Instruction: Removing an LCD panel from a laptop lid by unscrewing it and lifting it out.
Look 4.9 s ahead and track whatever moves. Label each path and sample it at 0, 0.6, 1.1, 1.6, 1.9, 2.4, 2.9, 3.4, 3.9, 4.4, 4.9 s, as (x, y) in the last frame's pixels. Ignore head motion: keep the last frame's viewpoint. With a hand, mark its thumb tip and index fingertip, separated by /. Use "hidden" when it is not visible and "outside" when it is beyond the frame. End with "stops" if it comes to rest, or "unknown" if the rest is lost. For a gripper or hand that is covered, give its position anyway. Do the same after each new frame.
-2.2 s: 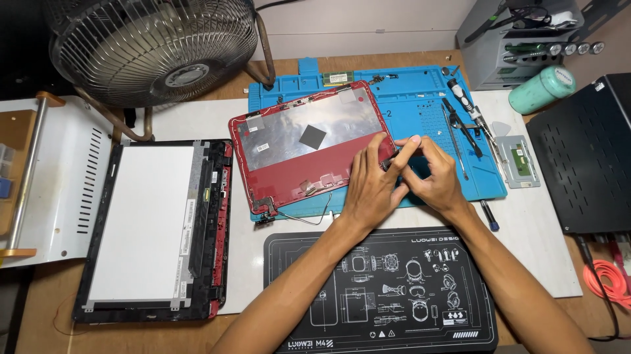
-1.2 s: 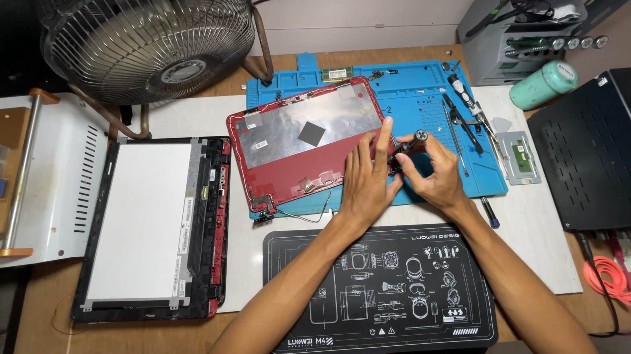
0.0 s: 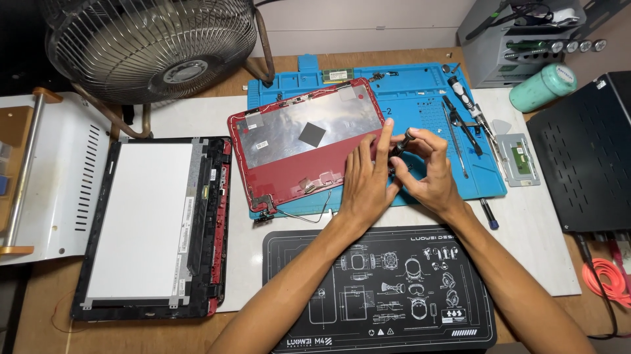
black precision screwdriver with silver cap: (401, 146) (402, 144) (401, 143) (400, 144) (400, 144) (399, 145) (406, 142) (457, 121) (442, 115) (424, 124) (432, 124)
right hand: (392, 159)/(411, 128) (393, 155)/(414, 124) (396, 155)/(412, 125) (397, 155)/(412, 127) (396, 156)/(412, 127) (396, 157)/(411, 126) (398, 154)/(423, 120) (444, 123)/(452, 111) (438, 115)/(439, 108) (430, 127)/(417, 120) (431, 124)/(426, 117)

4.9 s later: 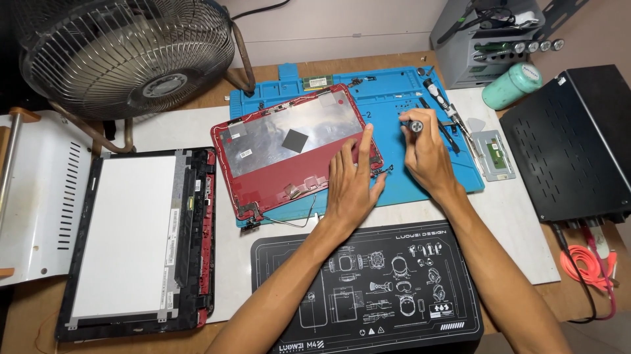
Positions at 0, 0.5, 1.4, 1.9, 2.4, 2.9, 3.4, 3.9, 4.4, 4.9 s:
black precision screwdriver with silver cap: (409, 125) (401, 133) (394, 136) (391, 137) (386, 138) (390, 133) stops
left hand: (382, 175)/(368, 128) (379, 176)/(374, 168) (380, 179)/(375, 172) (384, 181)/(374, 172) (383, 181)/(375, 173) (383, 179)/(374, 167) stops
right hand: (408, 125)/(403, 119) (392, 138)/(393, 127) (386, 144)/(407, 118) (382, 143)/(403, 118) (377, 148)/(393, 119) (383, 143)/(400, 116) stops

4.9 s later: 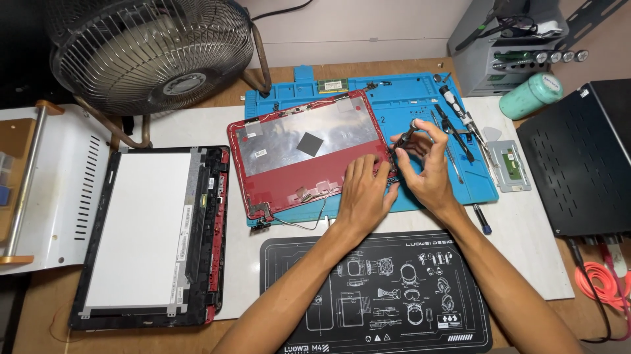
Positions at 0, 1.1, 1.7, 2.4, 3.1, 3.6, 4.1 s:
black precision screwdriver with silver cap: (403, 140) (401, 141) (402, 140) (404, 139) (448, 124) (433, 124) (421, 132)
right hand: (398, 151)/(415, 122) (395, 152)/(413, 123) (395, 152)/(415, 122) (395, 152)/(416, 121) (442, 126)/(444, 118) (431, 124)/(427, 121) (428, 132)/(416, 129)

